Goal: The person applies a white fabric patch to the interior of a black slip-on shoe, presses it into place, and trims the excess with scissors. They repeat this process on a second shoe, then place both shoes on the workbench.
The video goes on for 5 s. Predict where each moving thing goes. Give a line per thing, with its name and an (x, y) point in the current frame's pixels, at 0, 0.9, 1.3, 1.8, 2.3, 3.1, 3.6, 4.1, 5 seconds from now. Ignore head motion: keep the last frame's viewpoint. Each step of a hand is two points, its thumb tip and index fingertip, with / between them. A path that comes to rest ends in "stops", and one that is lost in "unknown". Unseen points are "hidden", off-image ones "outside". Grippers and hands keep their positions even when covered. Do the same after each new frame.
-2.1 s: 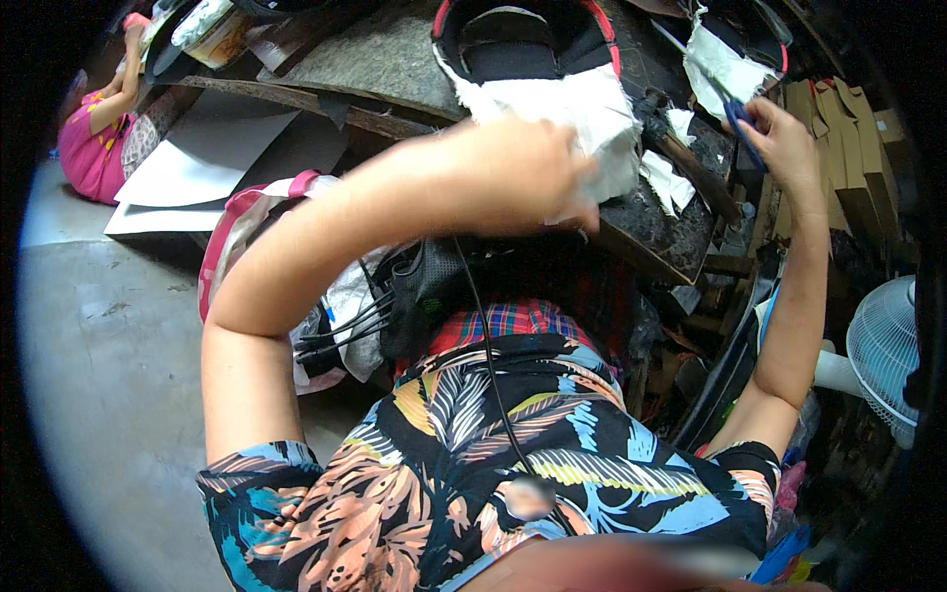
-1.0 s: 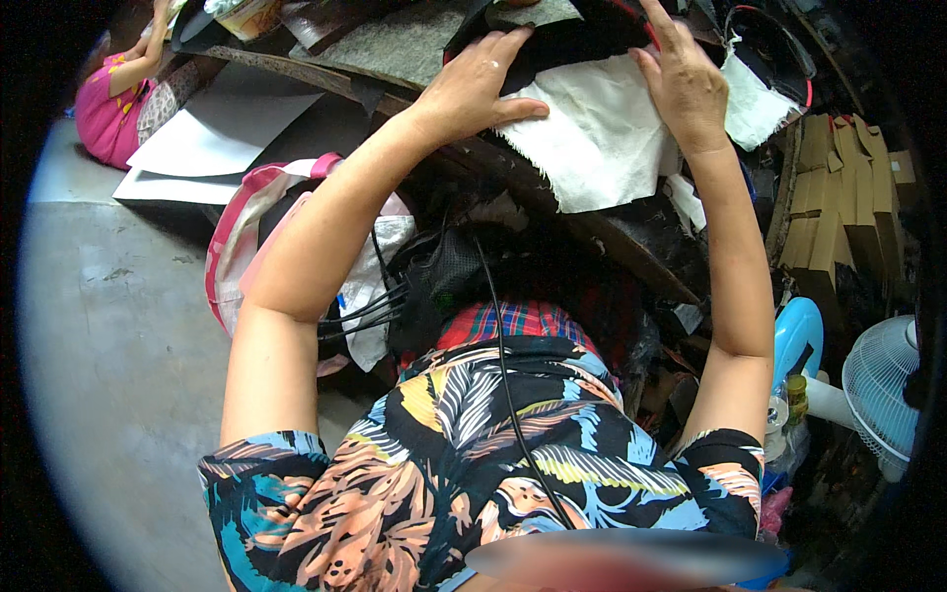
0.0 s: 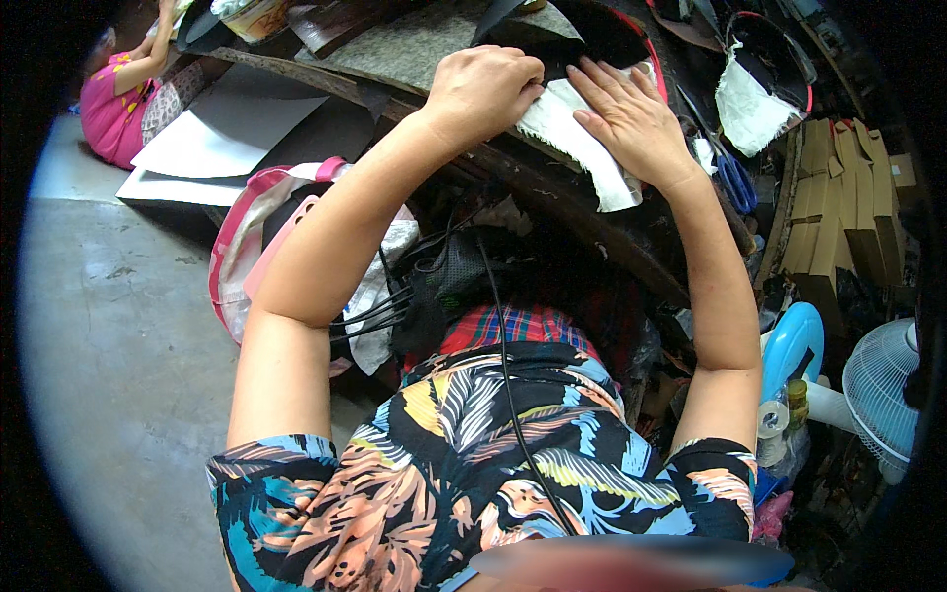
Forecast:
left hand: (538, 89)/(529, 78) (543, 91)/(527, 77) (522, 69)/(509, 58) (516, 87)/(509, 74) (521, 92)/(503, 71) (493, 60)/(505, 57) (516, 73)/(515, 58) (498, 105)/(504, 89) (487, 124)/(485, 115)
right hand: (576, 113)/(575, 67) (572, 130)/(565, 114) (563, 136)/(565, 121) (558, 138)/(548, 123) (564, 138)/(547, 122) (518, 130)/(500, 109) (570, 94)/(554, 74) (572, 99)/(548, 80) (564, 107)/(547, 92)

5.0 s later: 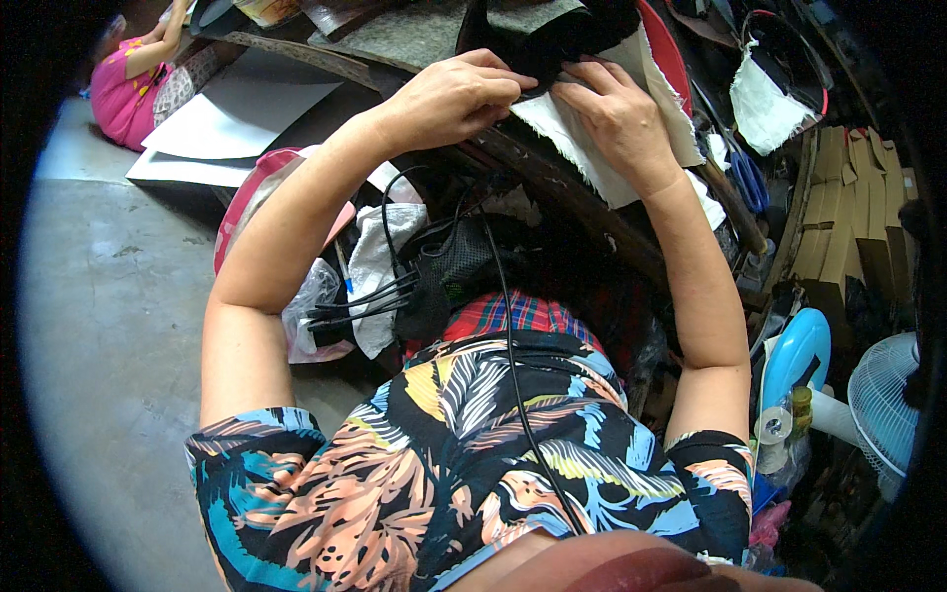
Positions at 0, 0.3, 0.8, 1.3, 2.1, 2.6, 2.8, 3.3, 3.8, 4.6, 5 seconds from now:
black shoe upper with white fabric lining: (584, 62) (584, 54) (572, 61) (587, 60) (614, 69) (607, 71) (612, 72) (601, 88) (603, 79) (596, 82) (593, 94)
wooden-handled hammer: (725, 195) (725, 195) (725, 195) (749, 162) (784, 106) (658, 89) (642, 108) (682, 88) (656, 98) (646, 83) (638, 89)
left hand: (500, 110)/(498, 102) (507, 120)/(518, 103) (494, 133)/(520, 91) (495, 85)/(533, 57) (530, 116)/(552, 110) (516, 108)/(530, 100) (516, 106)/(524, 101) (513, 105)/(521, 105) (505, 87)/(516, 72) (524, 125)/(554, 122) (508, 99)/(522, 95)
right hand: (578, 97)/(561, 81) (580, 95)/(554, 61) (575, 105)/(551, 69) (640, 88)/(622, 50) (763, 136)/(763, 97) (675, 114)/(669, 69) (664, 134)/(661, 90) (689, 133)/(687, 90) (669, 129)/(669, 88) (660, 102)/(657, 73) (663, 105)/(661, 70)

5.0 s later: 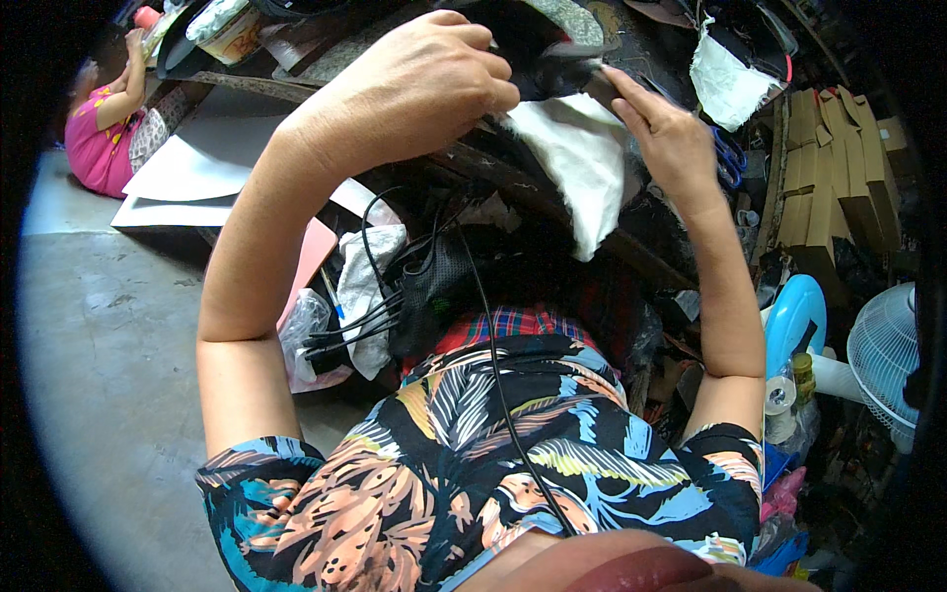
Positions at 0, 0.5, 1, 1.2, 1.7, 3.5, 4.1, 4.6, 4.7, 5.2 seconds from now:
black shoe upper with white fabric lining: (547, 96) (543, 103) (529, 95) (517, 96) (621, 159) (553, 173) (550, 136) (460, 103) (466, 110) (473, 124)
blue-handled scissors: (722, 148) (722, 148) (722, 148) hidden hidden (692, 179) (704, 154) (610, 217) (600, 212) (599, 213)
wooden-handled hammer: (595, 83) (597, 103) (637, 99) (672, 126) hidden (684, 156) stops
left hand: (465, 113)/(478, 108) (473, 84)/(469, 83) (447, 87)/(445, 84) (427, 97)/(446, 93) (494, 124)/(541, 100) (475, 146)/(512, 108) (536, 76)/(544, 56) outside (374, 6)/outside (395, 36)/(416, 4)
right hand: (621, 96)/(615, 61) (613, 121)/(607, 84) (649, 125)/(647, 89) (680, 148)/(679, 116) (795, 200)/(658, 109) (628, 216)/(627, 143) (642, 147)/(663, 139) (601, 260)/(595, 225) (575, 255)/(588, 221) (572, 258)/(586, 237)

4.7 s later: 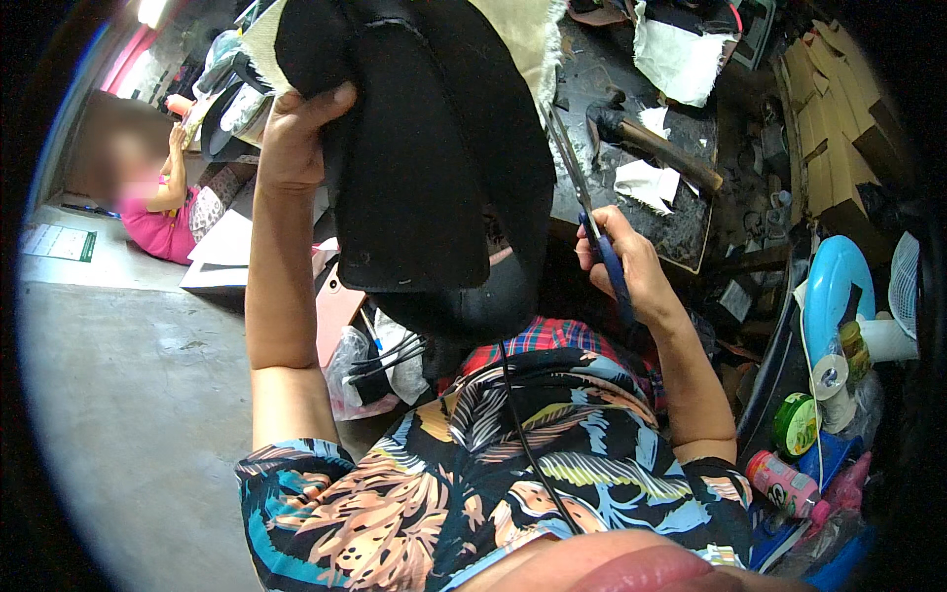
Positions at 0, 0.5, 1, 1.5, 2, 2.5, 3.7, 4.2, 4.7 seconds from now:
black shoe upper with white fabric lining: (436, 160) (444, 170) (454, 184) (454, 194) (452, 211) (442, 216) (455, 219) (485, 177) (440, 201)
blue-handled scissors: (592, 222) (587, 223) (593, 207) (605, 210) (610, 214) (632, 203) (671, 131) (682, 90) (670, 195)
white fabric offcut: hidden hidden hidden hidden (557, 144) (549, 211) stops
left hand: (342, 98)/(345, 75) (365, 117)/(373, 87) (388, 144)/(404, 108) (417, 161)/(438, 120) (421, 173)/(445, 140) (431, 184)/(452, 162) (459, 189)/(482, 166) (444, 174)/(468, 134) (394, 172)/(438, 129)
right hand: (573, 267)/(584, 233) (568, 270)/(580, 248) (574, 260)/(585, 233) (585, 266)/(601, 230) (591, 274)/(605, 228) (617, 259)/(630, 229) (626, 207)/(638, 162) (597, 129)/(619, 104) (652, 245)/(664, 202)

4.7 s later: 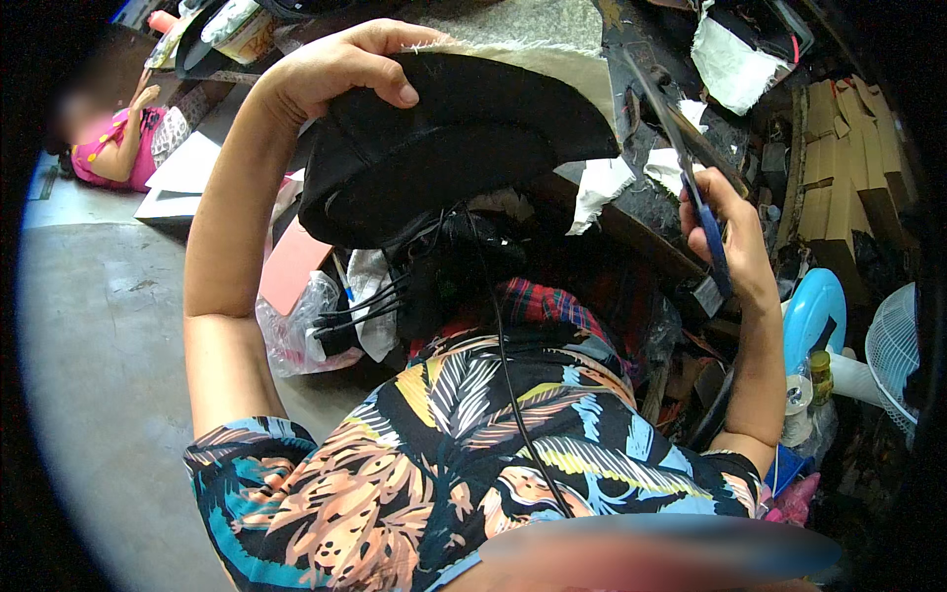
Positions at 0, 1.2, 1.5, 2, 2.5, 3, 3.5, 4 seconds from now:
black shoe upper with white fabric lining: (451, 141) (468, 166) (469, 159) (529, 61) (550, 83) (560, 121) stops
blue-handled scissors: (692, 189) (676, 236) (672, 219) (717, 178) (704, 194) (690, 207) (693, 224) (696, 230)
left hand: (405, 98)/(464, 61) (427, 130)/(489, 103) (458, 134)/(509, 130) (529, 41)/(537, 15) (510, 69)/(513, 57) (515, 83)/(535, 79) (516, 83)/(537, 80) (529, 91)/(549, 87)
right hand: (670, 236)/(686, 195) (660, 278)/(680, 247) (657, 268)/(680, 236) (689, 205)/(714, 197) (689, 220)/(708, 199) (665, 242)/(693, 194) (672, 264)/(696, 230) (673, 257)/(699, 229)

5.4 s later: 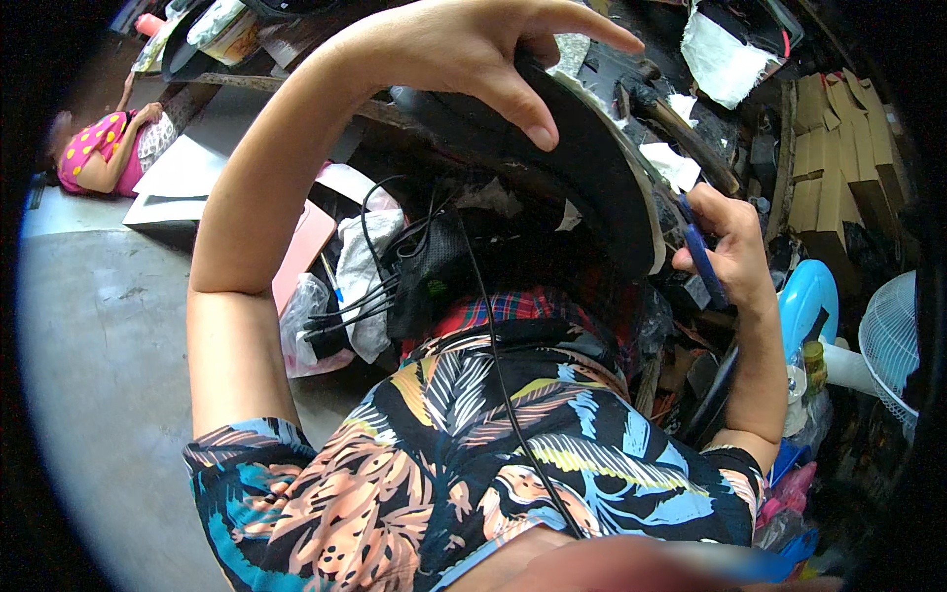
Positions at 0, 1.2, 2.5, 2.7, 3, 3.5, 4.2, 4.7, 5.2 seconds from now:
black shoe upper with white fabric lining: (570, 155) (559, 161) (530, 59) (525, 71) (525, 71) (538, 74) (565, 116) (558, 115) (555, 115)
blue-handled scissors: (685, 222) (671, 230) (745, 148) (719, 128) (700, 101) (696, 94) stops
left hand: (537, 149)/(606, 44) (551, 169)/(631, 32) outside (438, 25)/outside (423, 23)/outside (470, 85)/(483, 62) (520, 99)/(521, 73) (522, 65)/(519, 60) (525, 76)/(518, 69)
right hand: (660, 262)/(679, 219) (653, 270)/(666, 236) (730, 193)/(725, 185) (705, 146)/(717, 153) (710, 120)/(726, 115) (581, 191)/(573, 135) (564, 90)/(559, 65) (567, 74)/(566, 65) (562, 82)/(565, 65)

